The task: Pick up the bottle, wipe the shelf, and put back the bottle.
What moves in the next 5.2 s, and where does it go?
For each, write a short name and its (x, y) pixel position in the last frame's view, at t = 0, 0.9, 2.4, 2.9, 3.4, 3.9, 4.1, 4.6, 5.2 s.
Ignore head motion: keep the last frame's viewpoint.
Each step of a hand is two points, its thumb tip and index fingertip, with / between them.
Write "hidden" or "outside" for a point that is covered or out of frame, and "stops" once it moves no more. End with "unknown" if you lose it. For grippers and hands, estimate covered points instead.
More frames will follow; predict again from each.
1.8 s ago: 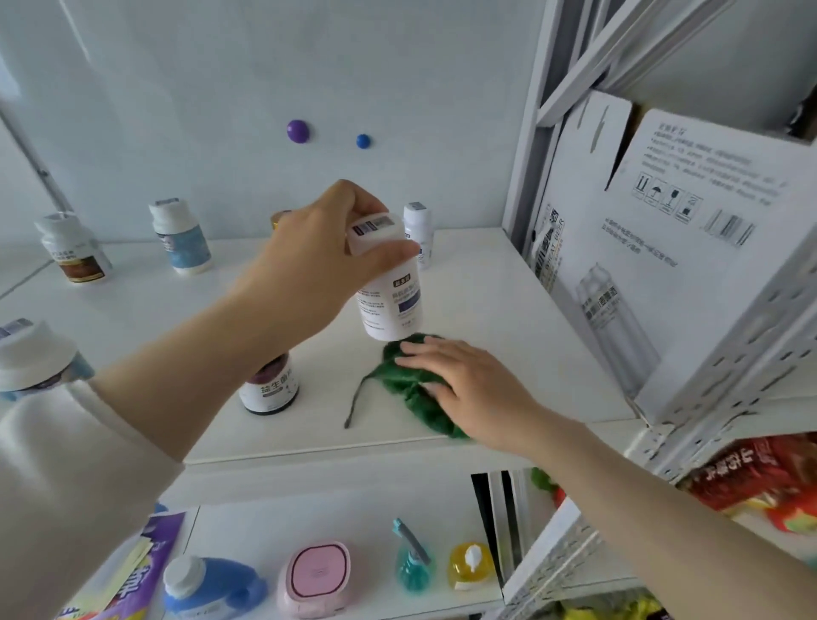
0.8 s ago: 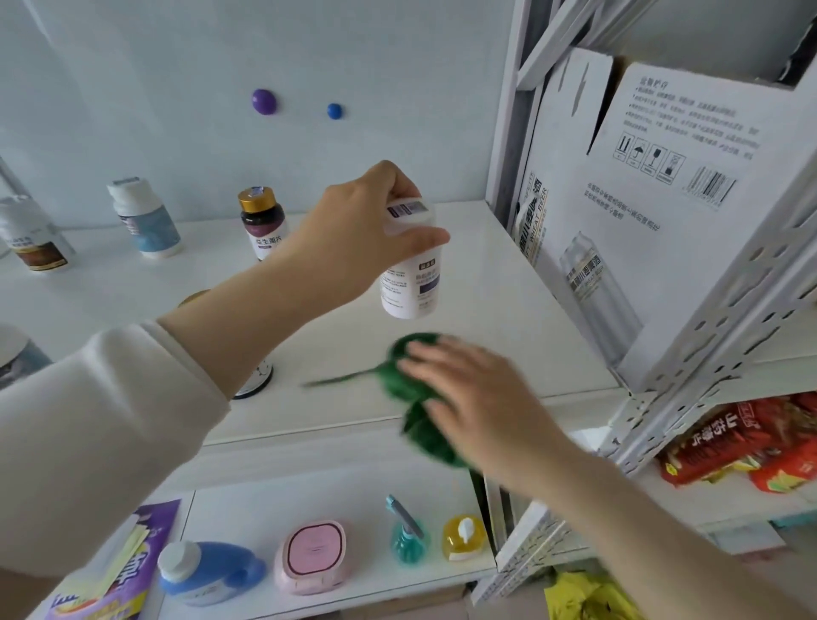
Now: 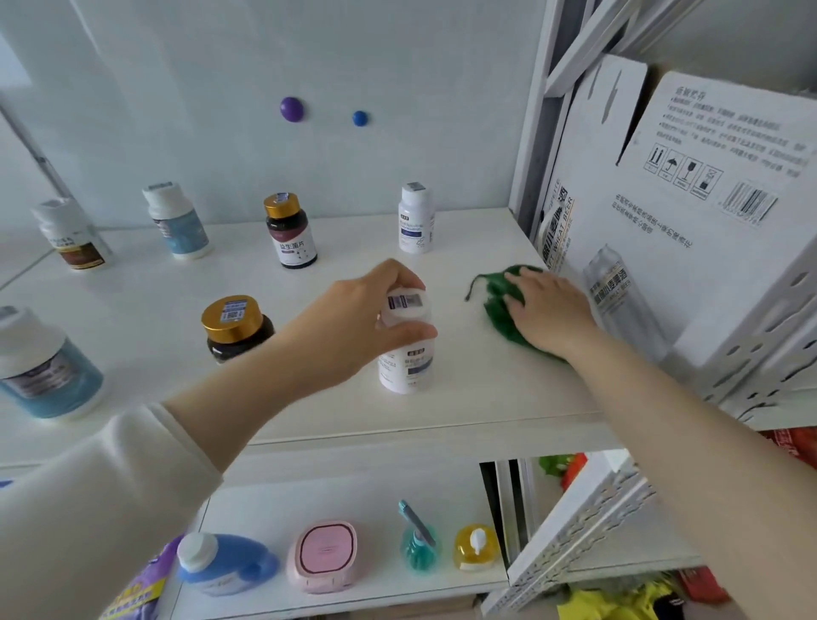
green rag: (514, 307) (392, 300) (309, 316) (258, 294) (196, 297) (134, 342) (150, 291) (100, 303) (27, 325)
white bottle with navy-striped label: (406, 343) (422, 350) (422, 350) (422, 350) hidden hidden hidden hidden hidden
left hand: (436, 327)/(425, 291) (354, 214)/(354, 177) (290, 212)/(296, 197) (280, 198)/(289, 187) (172, 196)/(183, 160) (174, 201)/(187, 182) (172, 201)/(185, 181) (143, 199)/(145, 140) (71, 219)/(92, 195)
right hand: (505, 293)/(504, 270) (390, 313)/(364, 285) (306, 317)/(272, 310) (253, 293)/(220, 277) (195, 314)/(155, 292) (139, 347)/(106, 338) (143, 291)/(116, 273) (88, 309)/(59, 293) (24, 324)/outside

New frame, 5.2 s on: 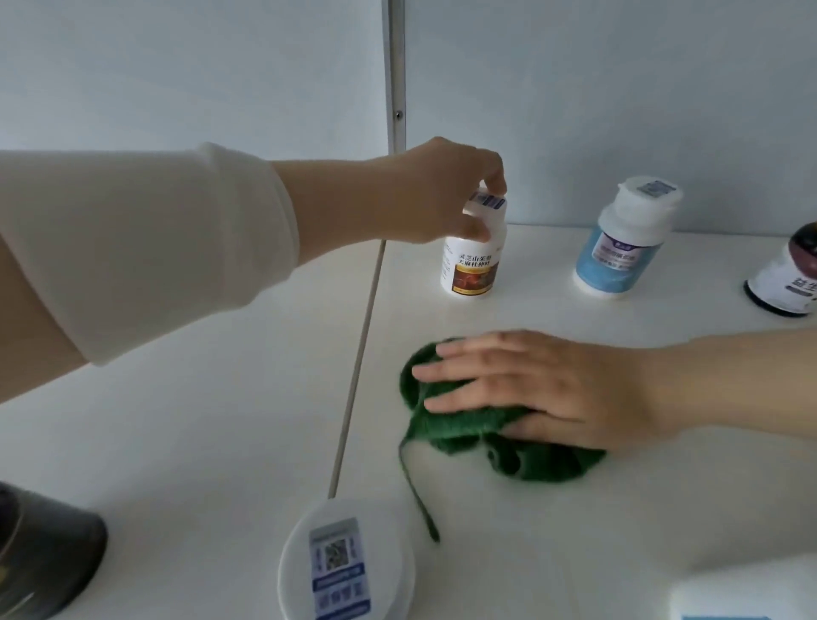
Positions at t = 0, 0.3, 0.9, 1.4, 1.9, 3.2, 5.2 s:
green rag: (485, 415) (438, 469) (351, 320) (195, 364) (185, 323) outside outside
left hand: (489, 225)/(499, 183) (488, 215)/(498, 172) (458, 180)/(473, 101) (194, 213)/(224, 170) (195, 196)/(223, 161) (35, 167)/(66, 143) outside/(10, 154)
right hand: (481, 414)/(425, 395) (441, 480)/(377, 448) (330, 316)/(292, 288) (200, 379)/(136, 344) (182, 326)/(141, 285) outside outside

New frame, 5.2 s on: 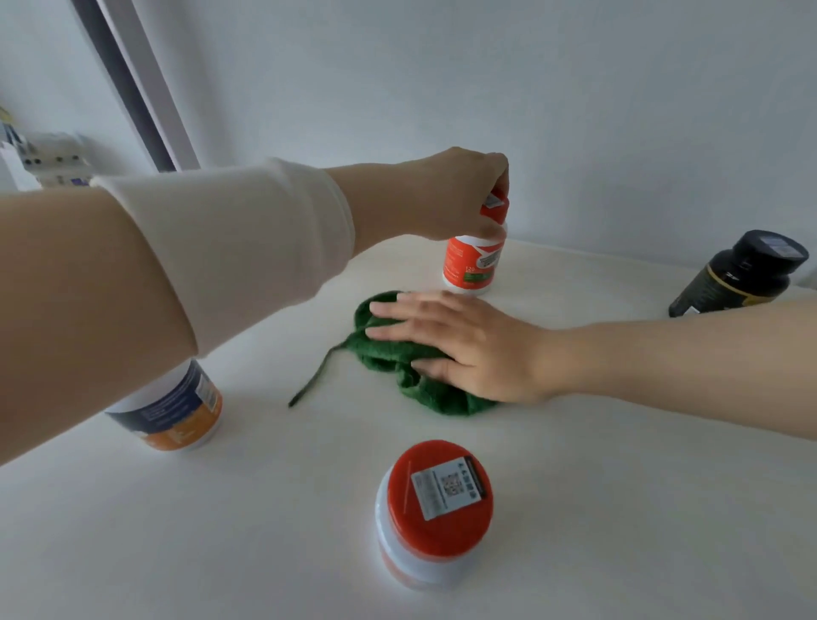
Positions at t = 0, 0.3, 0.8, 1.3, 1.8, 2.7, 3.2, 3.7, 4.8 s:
green rag: (411, 355) (369, 393) (308, 354) (250, 335) (165, 335) (275, 258) (308, 324) (358, 327) (214, 476)
white bottle with blue and orange label: hidden hidden (285, 225) (287, 211) (284, 168) (225, 170) (265, 216) (274, 220) (274, 220)
left hand: (502, 223)/(502, 188) (497, 220)/(499, 161) (300, 211)/(322, 184) (304, 192)/(324, 170) (302, 145)/(322, 121) (246, 140)/(260, 114) (286, 198)/(301, 171) (284, 186)/(287, 138) (98, 397)/(77, 339)
right hand: (408, 363)/(363, 325) (369, 405)/(317, 367) (308, 368)/(256, 332) (243, 339)/(203, 311) (173, 339)/(132, 318) (252, 245)/(241, 219) (306, 333)/(262, 297) (336, 332)/(301, 288) (170, 457)/(194, 393)

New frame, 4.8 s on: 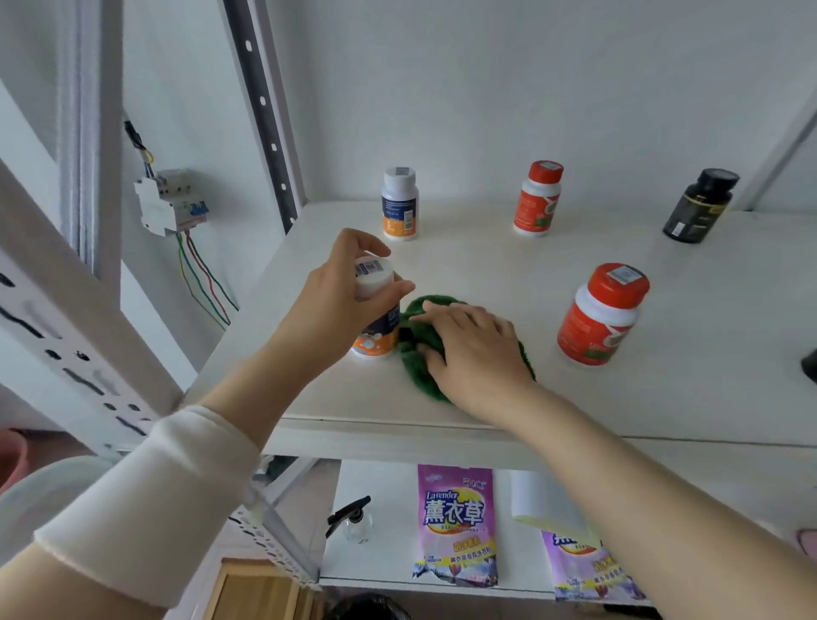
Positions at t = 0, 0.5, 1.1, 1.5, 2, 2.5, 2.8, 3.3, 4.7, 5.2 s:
green rag: (440, 348) (522, 469) (655, 295) (586, 374) (523, 403) (627, 363) (714, 425) outside (701, 313) (771, 306)
red-capped bottle with red label: (603, 314) (603, 314) (586, 310) (512, 243) (521, 247) (592, 303) (631, 335) (621, 328) stops
black bottle: (809, 366) (809, 366) (809, 366) (809, 366) (809, 366) (809, 366) (809, 366) (809, 366) (810, 241) outside
left hand: (409, 281)/(386, 253) (426, 240)/(389, 195) (632, 297)/(624, 255) (554, 210)/(537, 171) (565, 216)/(545, 175) (647, 290)/(642, 242) (695, 325)/(685, 278) outside outside outside
right hand: (417, 335)/(408, 305) (504, 428)/(483, 407) (657, 271)/(669, 249) (572, 360)/(542, 332) (514, 399)/(483, 367) (622, 349)/(609, 314) (722, 421)/(704, 405) outside (702, 305)/(675, 279) (783, 286)/(756, 262)

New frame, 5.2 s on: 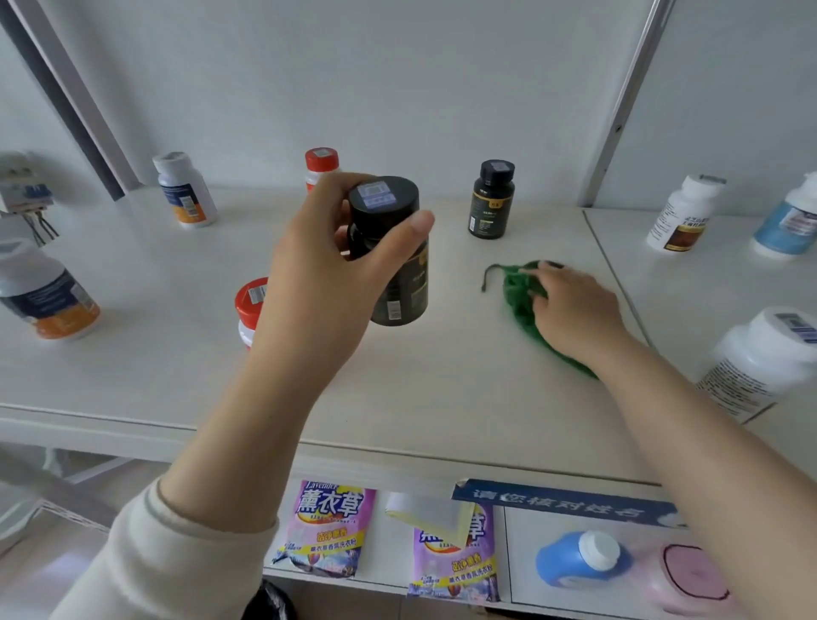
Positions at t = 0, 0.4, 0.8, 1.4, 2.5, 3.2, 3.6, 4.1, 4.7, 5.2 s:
green rag: (534, 307) (405, 471) (409, 387) (501, 367) outside (688, 316) (632, 330) (612, 340) outside outside
black bottle: (389, 252) (394, 258) (369, 283) (451, 314) (610, 379) stops
white bottle with brown and gold label: (758, 364) (758, 364) (758, 364) (758, 364) (758, 364) (766, 264) (706, 183) (727, 177) outside outside
left hand: (427, 212)/(407, 193) (437, 207)/(408, 184) (413, 231)/(379, 205) (493, 283)/(466, 250) (607, 342)/(548, 272) outside/(797, 176) (756, 126)/(732, 82) (795, 112)/(738, 70) outside outside
right hand: (536, 286)/(529, 260) (407, 480)/(344, 453) (397, 378)/(383, 336) (488, 360)/(476, 321) outside (701, 286)/(692, 270) (629, 312)/(602, 281) (618, 342)/(580, 319) outside outside

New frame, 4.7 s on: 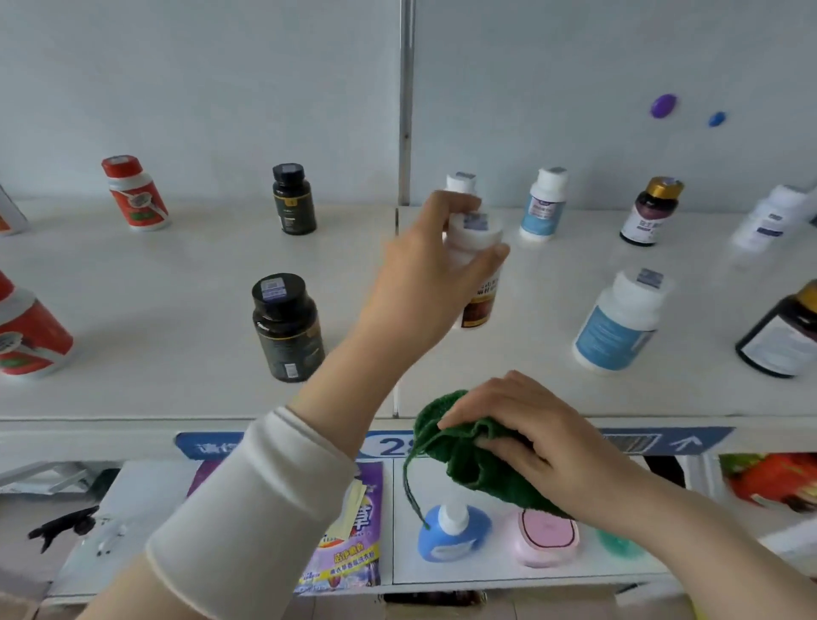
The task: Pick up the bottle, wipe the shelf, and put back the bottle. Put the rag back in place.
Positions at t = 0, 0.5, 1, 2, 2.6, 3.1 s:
green rag: (479, 454) (663, 530) outside outside outside outside
white bottle with brown and gold label: (472, 271) (510, 309) (545, 358) hidden hidden hidden
left hand: (503, 238)/(480, 200) (531, 301)/(488, 250) outside outside outside outside
right hand: (473, 429)/(437, 420) (632, 482)/(617, 472) outside outside outside outside

